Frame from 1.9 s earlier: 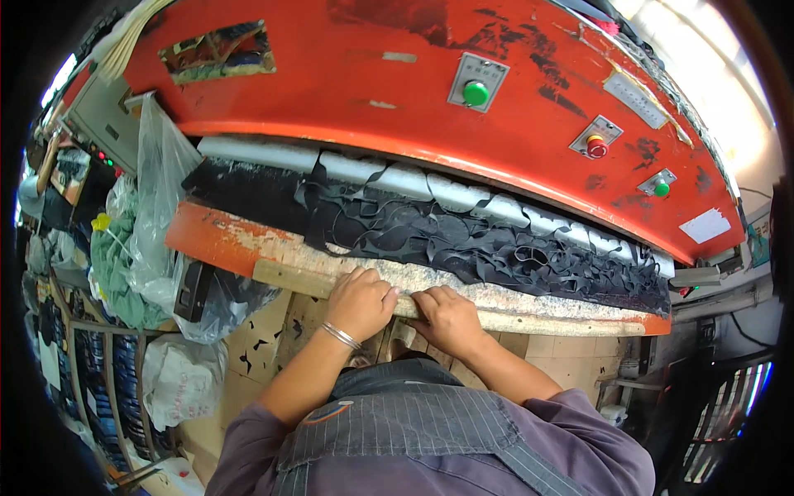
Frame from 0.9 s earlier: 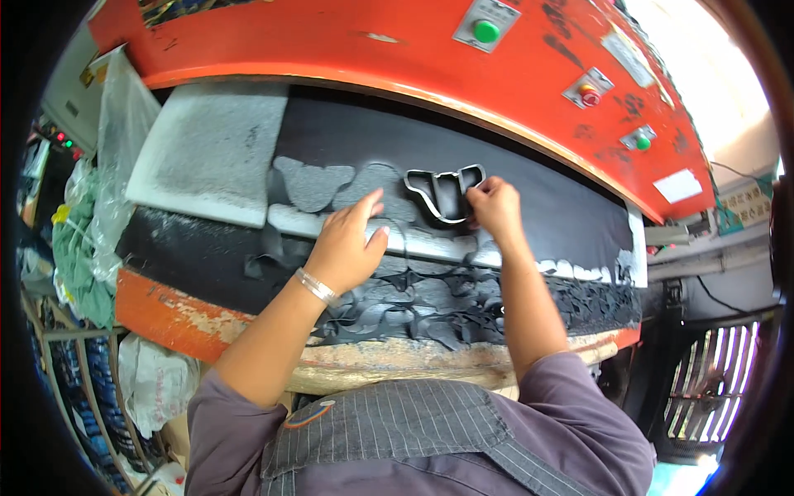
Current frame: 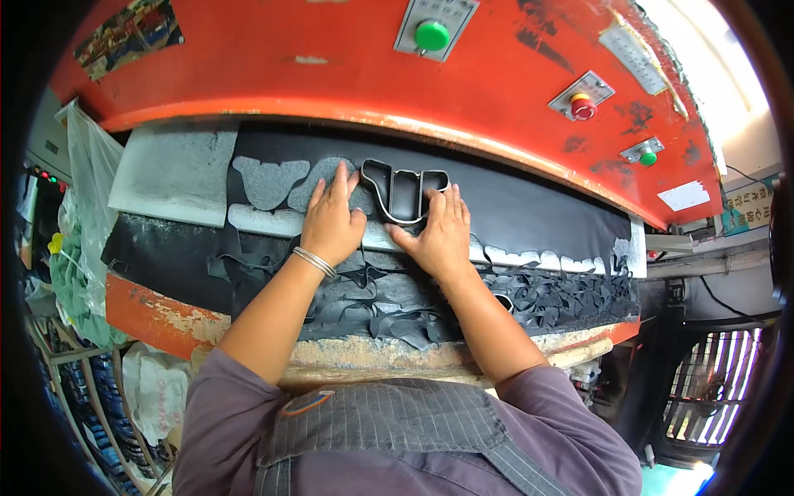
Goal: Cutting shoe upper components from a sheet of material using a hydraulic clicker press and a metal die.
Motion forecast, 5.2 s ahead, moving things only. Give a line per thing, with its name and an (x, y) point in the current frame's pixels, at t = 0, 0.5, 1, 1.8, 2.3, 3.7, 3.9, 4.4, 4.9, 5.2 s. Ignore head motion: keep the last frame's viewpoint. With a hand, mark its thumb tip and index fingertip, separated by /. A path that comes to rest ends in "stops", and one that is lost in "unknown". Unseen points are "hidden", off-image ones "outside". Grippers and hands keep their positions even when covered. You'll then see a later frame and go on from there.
large shaped metal cutting die: (404, 192) (407, 232) (425, 206) (444, 177) (465, 186) hidden hidden (428, 214) (508, 189) (510, 209)
sliding press table with wooden handle: (378, 260) (378, 260) (380, 279) (394, 245) (394, 245) (438, 299) (429, 297) (440, 254) stops
left hand: (355, 211)/(338, 161) (440, 119)/(418, 125) (367, 365)/(359, 365) (384, 241)/(392, 212) (400, 221)/(405, 170) (430, 358)/(419, 359) (430, 364)/(422, 366) (429, 333)/(422, 306) (451, 252)/(443, 210) (461, 222)/(449, 177)
right hand: (393, 228)/(433, 187) (658, 170)/(673, 180) (396, 387)/(394, 361) (460, 156)/(460, 152) (470, 218)/(491, 186) (452, 384)/(448, 346) (443, 384)/(442, 360) (430, 200)/(419, 188) (522, 178)/(524, 183) (510, 214)/(526, 206)

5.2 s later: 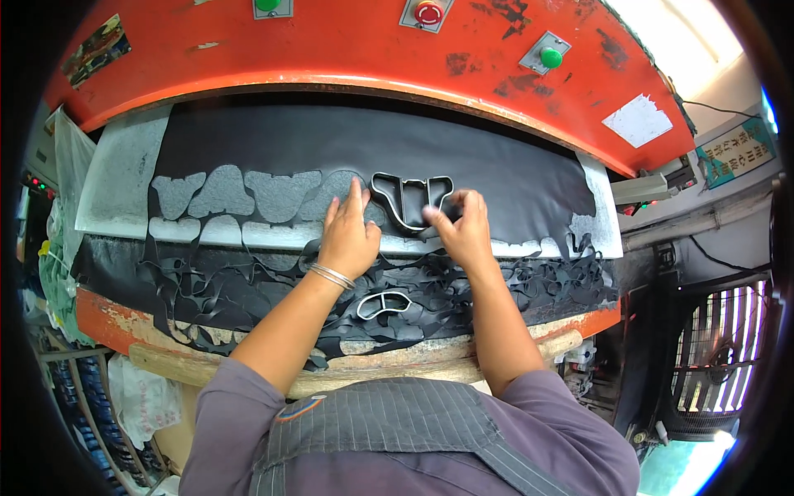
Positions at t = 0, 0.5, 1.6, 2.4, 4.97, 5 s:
large shaped metal cutting die: (412, 200) (416, 205) hidden (410, 227) (430, 221) (435, 222)
sliding press table with wooden handle: (354, 263) (354, 263) (359, 309) (334, 282) stops
left hand: (371, 224)/(353, 178) (371, 232)/(354, 183) (368, 391)/(358, 391) (380, 333)/(375, 314) (320, 274)/(306, 250) (352, 268)/(338, 239)
right hand: (428, 211)/(451, 201) (405, 240)/(438, 207) (407, 411)/(399, 372) (404, 256)/(414, 212) (462, 222)/(469, 221) (464, 224)/(471, 224)

